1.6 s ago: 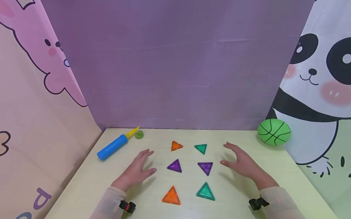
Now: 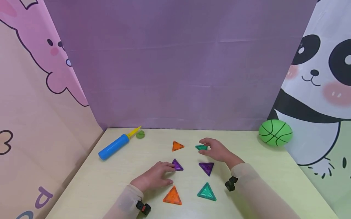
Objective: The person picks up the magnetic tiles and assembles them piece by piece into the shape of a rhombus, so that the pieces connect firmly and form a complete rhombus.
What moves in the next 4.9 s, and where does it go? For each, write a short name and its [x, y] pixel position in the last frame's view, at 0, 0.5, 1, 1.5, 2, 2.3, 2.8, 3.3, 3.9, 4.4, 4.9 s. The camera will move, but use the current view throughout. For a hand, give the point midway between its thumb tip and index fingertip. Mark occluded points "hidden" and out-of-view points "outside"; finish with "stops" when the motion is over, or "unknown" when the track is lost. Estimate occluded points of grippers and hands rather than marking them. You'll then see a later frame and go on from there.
purple triangular magnetic tile: [177, 166] [169, 164] [164, 164] [162, 165] [160, 164] [159, 164] [159, 164] [159, 164] [160, 164] [161, 163] [163, 164]
left hand: [181, 174] [175, 170] [172, 168] [169, 167] [167, 167] [166, 167] [165, 167] [165, 167] [164, 165] [166, 166] [168, 167]
right hand: [205, 145] [199, 146] [192, 147] [187, 147] [186, 148] [185, 148] [183, 146] [182, 147] [184, 145] [184, 146] [187, 145]

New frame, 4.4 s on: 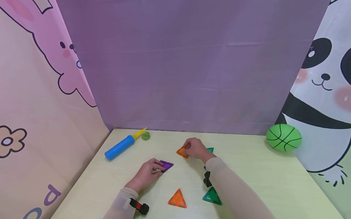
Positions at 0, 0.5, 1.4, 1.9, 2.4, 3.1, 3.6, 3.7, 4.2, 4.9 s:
orange triangular magnetic tile: [183, 152] [185, 150] [190, 153] [191, 156] [190, 159] [189, 161] [188, 162] [188, 162] [187, 162] [185, 165]
purple triangular magnetic tile: [166, 165] [168, 166] [175, 168] [178, 170] [179, 170] [180, 171] stops
left hand: [171, 168] [173, 169] [179, 172] [182, 173] [182, 173] [184, 174] stops
right hand: [190, 149] [192, 147] [197, 149] [198, 153] [197, 155] [195, 158] [195, 158] [195, 159] [195, 159] [193, 165]

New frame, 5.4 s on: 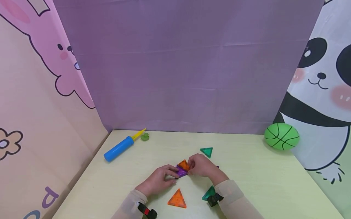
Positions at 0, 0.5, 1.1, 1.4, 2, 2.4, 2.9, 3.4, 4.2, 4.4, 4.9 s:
orange triangular magnetic tile: [184, 165] [186, 165] [188, 163] [190, 162] stops
purple triangular magnetic tile: [182, 172] [182, 172] [185, 171] [186, 170] stops
orange triangular magnetic tile: [177, 200] [177, 200] [177, 200] [177, 200] [177, 200] [177, 199] [178, 199] [177, 197] [175, 191] stops
left hand: [185, 176] [183, 172] [182, 179] [181, 185] [183, 190] [184, 193] [187, 192] [186, 191] [184, 185] [183, 185] [182, 182]
right hand: [194, 169] [197, 169] [200, 167] stops

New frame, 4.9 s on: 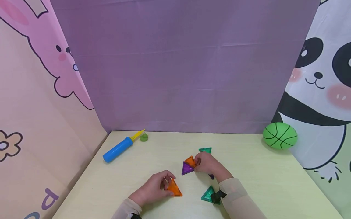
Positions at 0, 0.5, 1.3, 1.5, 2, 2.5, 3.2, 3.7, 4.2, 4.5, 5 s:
orange triangular magnetic tile: [190, 162] [190, 162] [187, 164] [187, 164] [185, 165] [183, 166] [179, 169] [177, 169] [176, 170] stops
purple triangular magnetic tile: [186, 168] [186, 170] [183, 172] [183, 172] [181, 174] [179, 175] [175, 178] stops
orange triangular magnetic tile: [174, 189] [173, 185] [168, 175] [167, 175] [166, 174] [166, 173] [166, 174] [167, 175] stops
left hand: [181, 182] [179, 175] [174, 167] [174, 167] [173, 166] [172, 167] [172, 167] [174, 169] [175, 169] stops
right hand: [200, 165] [200, 166] [198, 168] [197, 168] [196, 169] [194, 170] [190, 173] [188, 173] stops

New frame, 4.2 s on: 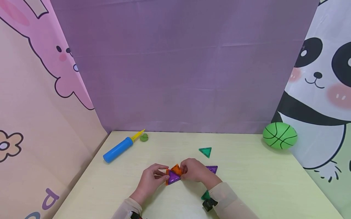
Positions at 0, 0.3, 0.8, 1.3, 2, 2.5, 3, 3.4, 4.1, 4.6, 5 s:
left hand: [175, 169] [176, 170] [177, 171] [178, 171] [178, 172] [177, 172] [177, 171] [177, 169] [187, 175] [203, 195] [210, 202]
right hand: [188, 174] [187, 174] [187, 174] [186, 174] [186, 174] [186, 173] [186, 172] [187, 170] [201, 167] [211, 167] [215, 168]

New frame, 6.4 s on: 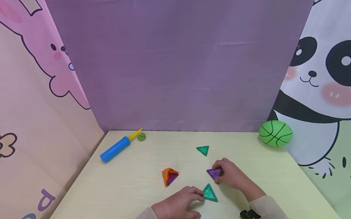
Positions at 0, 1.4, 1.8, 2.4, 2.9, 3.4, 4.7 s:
purple triangular magnetic tile: [215, 174] [214, 177] [212, 179] [211, 182] [211, 183] [210, 184] [206, 184]
right hand: [218, 173] [220, 175] [219, 177] [218, 180] [217, 181] [217, 182] [217, 187]

